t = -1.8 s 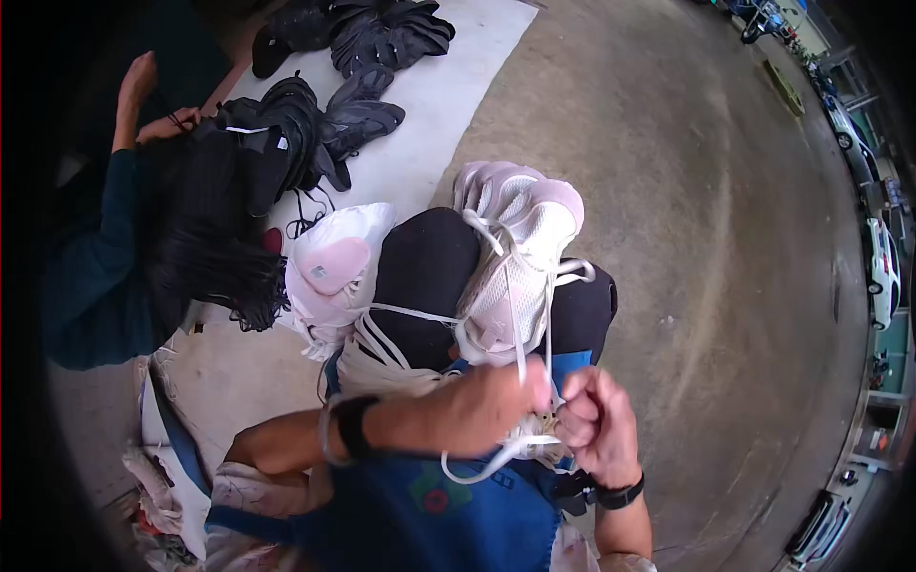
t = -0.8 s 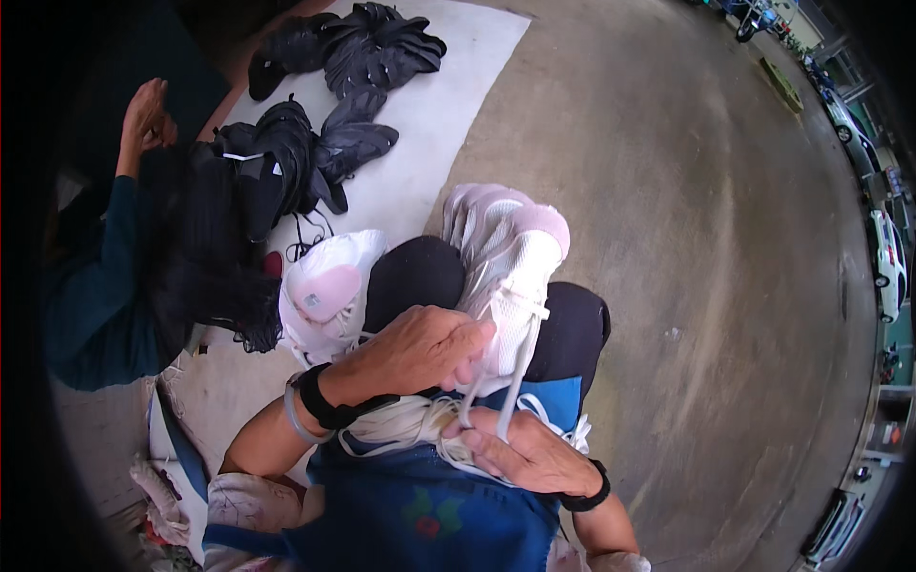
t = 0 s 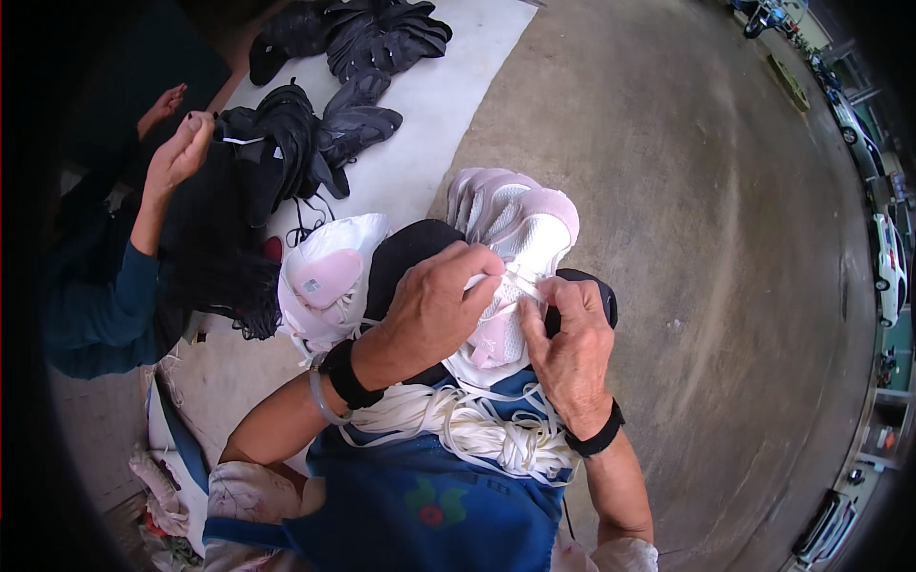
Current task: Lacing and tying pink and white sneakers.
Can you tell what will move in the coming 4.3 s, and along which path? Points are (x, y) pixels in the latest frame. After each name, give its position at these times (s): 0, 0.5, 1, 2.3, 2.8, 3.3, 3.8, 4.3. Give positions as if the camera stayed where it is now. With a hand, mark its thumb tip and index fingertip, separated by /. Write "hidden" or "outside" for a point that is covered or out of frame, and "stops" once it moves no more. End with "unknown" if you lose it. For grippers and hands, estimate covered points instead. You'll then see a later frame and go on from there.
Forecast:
pink and white sneaker upper: (518, 283) (517, 283) (521, 278) (516, 279) (502, 273) (502, 269) (516, 277) (516, 277)
white shoelace: (515, 289) (518, 292) (517, 294) (496, 300) (494, 315) (491, 316) (518, 318) (480, 297)
left hand: (488, 282)/(490, 271) (495, 286)/(486, 275) (492, 302)/(478, 292) (467, 381)/(448, 385) (452, 403)/(430, 406) (457, 414)/(441, 417) (514, 423)/(502, 423) (223, 326)/(238, 342)
right hand: (532, 304)/(545, 287) (532, 319)/(536, 304) (528, 335)/(548, 311) (541, 330)/(555, 312) (513, 351)/(533, 307) (513, 385)/(515, 360) (519, 340)/(486, 329) (581, 338)/(559, 354)

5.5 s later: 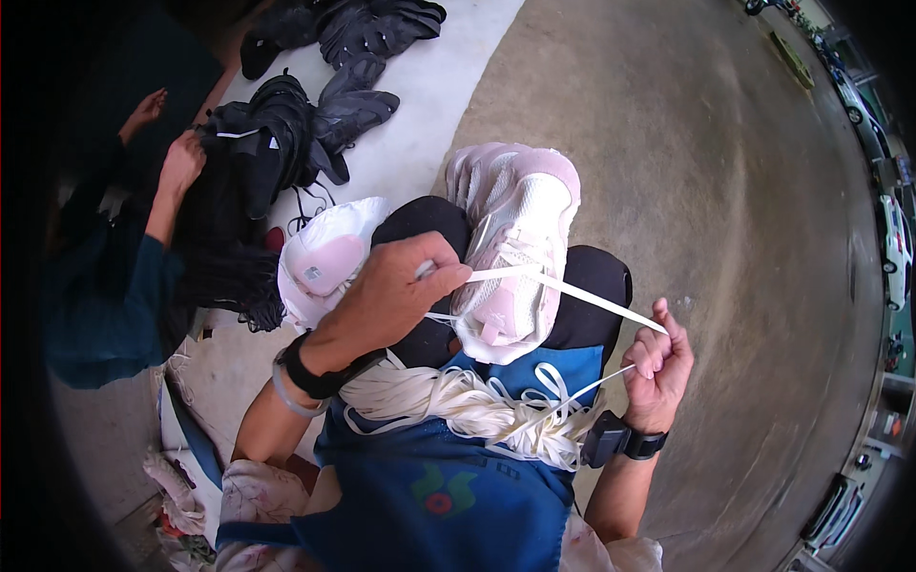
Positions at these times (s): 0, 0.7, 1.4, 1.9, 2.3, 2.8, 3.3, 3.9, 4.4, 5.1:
left hand: (462, 274)/(451, 275) (426, 232)/(435, 216) (454, 276)/(452, 273) (464, 255)/(468, 247) (473, 254)/(472, 247) (473, 258)/(469, 250) (476, 259)/(470, 255) (480, 306)/(480, 257) (469, 279)/(482, 255) (490, 278)/(502, 263)
right hand: (671, 316)/(662, 300) (569, 412)/(551, 393) (619, 346)/(616, 334) (566, 360)/(563, 351) (569, 363)/(568, 347) (568, 336)/(570, 328) (576, 344)/(571, 330) (566, 331)/(568, 313) (572, 288)/(572, 284) (563, 302)/(561, 282)

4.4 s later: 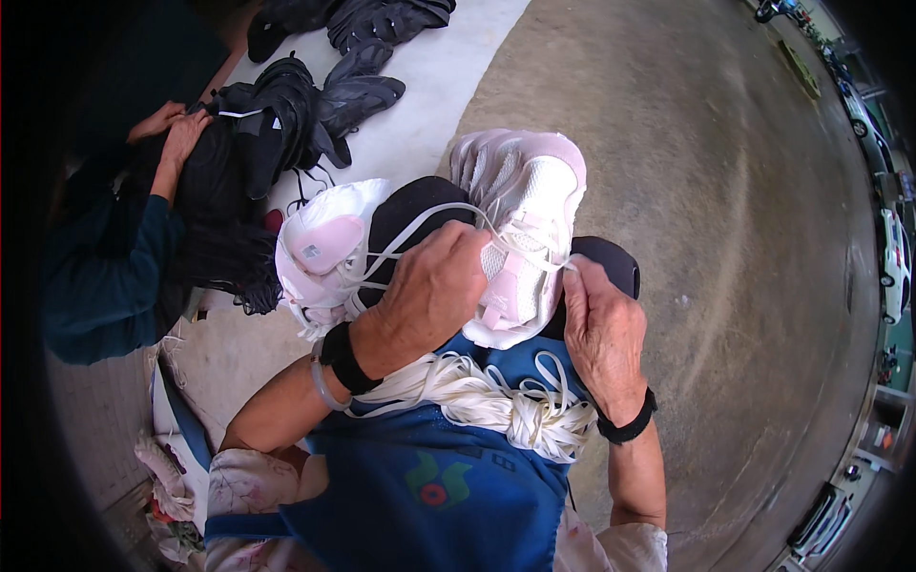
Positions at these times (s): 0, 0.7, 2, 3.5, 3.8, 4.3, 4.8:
white shoelace: (524, 255) (535, 255) (520, 229) (520, 234) (517, 237) (515, 250) (538, 317)
left hand: (470, 260)/(485, 235) (492, 258)/(505, 243) (537, 274)/(538, 256) (544, 269)/(542, 256) (527, 271)/(520, 270) (486, 420)/(477, 422) (541, 262)/(569, 303)
right hand: (575, 273)/(575, 270) (565, 287)/(564, 266) (572, 277)/(570, 280) (556, 298)/(561, 266) (537, 307)/(560, 270) (485, 350)/(463, 321) outside

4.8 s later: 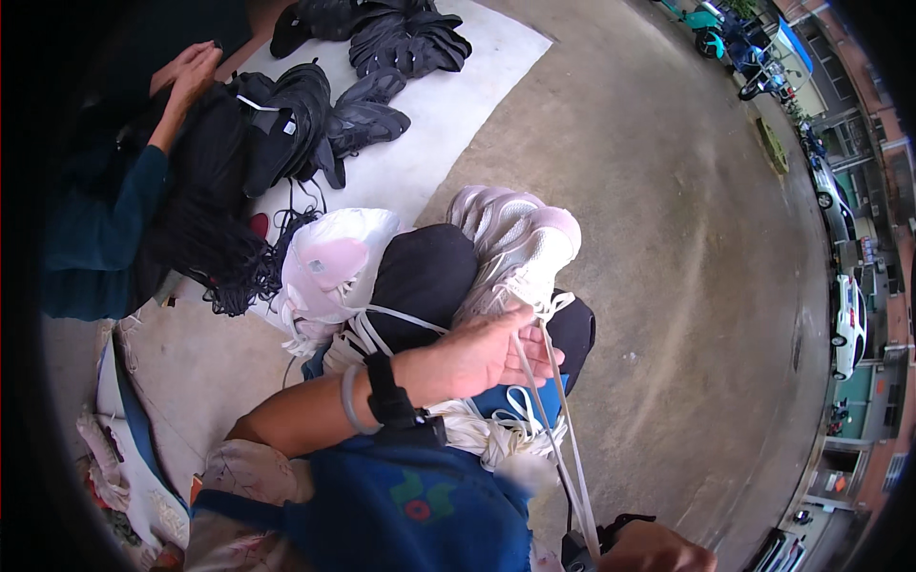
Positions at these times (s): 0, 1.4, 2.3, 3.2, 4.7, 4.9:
white shoelace: (541, 350) (508, 327) (484, 332) (490, 319) (490, 326) (506, 329)
left hand: (533, 310)/(551, 345) (495, 299)/(493, 286) (497, 328)/(497, 353) (457, 357)/(435, 360) (466, 377)/(438, 374) (484, 411)/(472, 405)
right hand: outside (489, 355)/(468, 355) (416, 433)/(410, 413) (538, 327)/(537, 328) (550, 323)/(547, 329) (494, 363)/(482, 357)

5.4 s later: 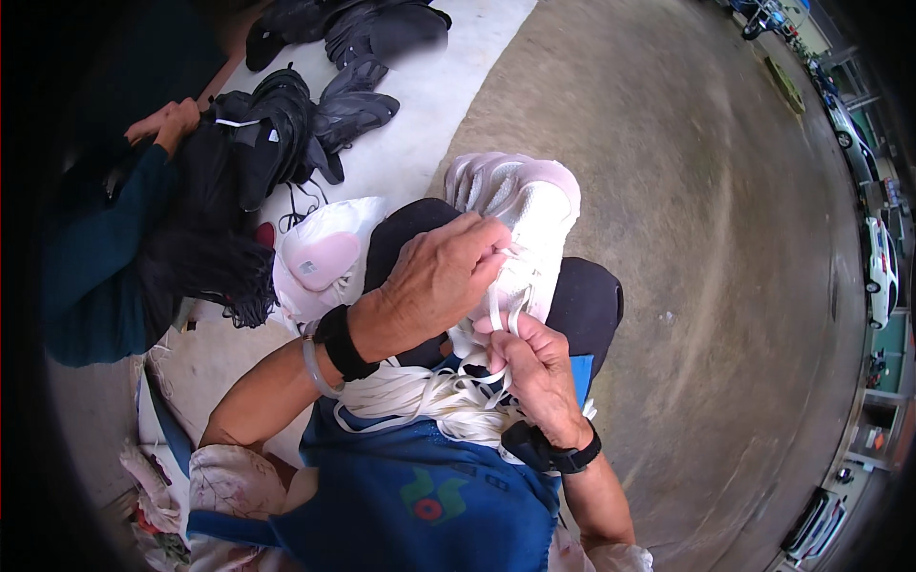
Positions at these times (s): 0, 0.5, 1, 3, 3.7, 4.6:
white shoelace: (507, 300) (514, 299) (512, 294) (517, 264) (514, 275) (521, 297)
left hand: (495, 256)/(498, 244) (497, 248)/(496, 248) (475, 262)/(458, 273) (492, 252)/(484, 251) (500, 250)/(489, 252) (495, 274)/(504, 255)
right hand: (502, 338)/(477, 325) (515, 349)/(490, 342) (519, 348)/(497, 343) (529, 300)/(531, 282) (525, 314)/(537, 294) (537, 312)/(556, 295)

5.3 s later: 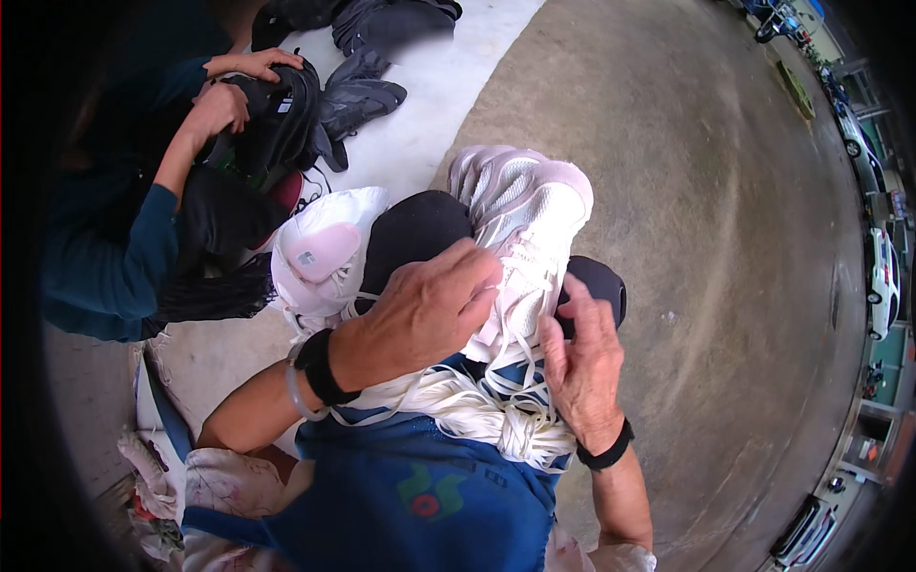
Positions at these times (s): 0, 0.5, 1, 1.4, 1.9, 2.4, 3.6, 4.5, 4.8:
pink and white sneaker upper: (530, 263) (522, 266) (523, 264) (523, 262) (525, 261) (529, 262) (498, 259) (517, 266) (517, 263)
white shoelace: (521, 297) (511, 302) (512, 308) (557, 312) (583, 318) (576, 319) (539, 306) (540, 310) (538, 316)
left hand: (490, 293)/(481, 290) (479, 346)/(471, 363) (480, 323)/(488, 342) (479, 312)/(484, 323) (500, 320)/(513, 314) (500, 313)/(520, 304) (466, 301)/(491, 292) (496, 307)/(519, 302) (490, 309)/(515, 300)
right hand: (545, 323)/(567, 278) (535, 333)/(538, 298) (528, 332)/(526, 316) (641, 387)/(632, 367) (865, 467)/(857, 443) (855, 415)/(846, 375) (511, 327)/(513, 306) (569, 322)/(572, 312) (595, 326)/(594, 326)

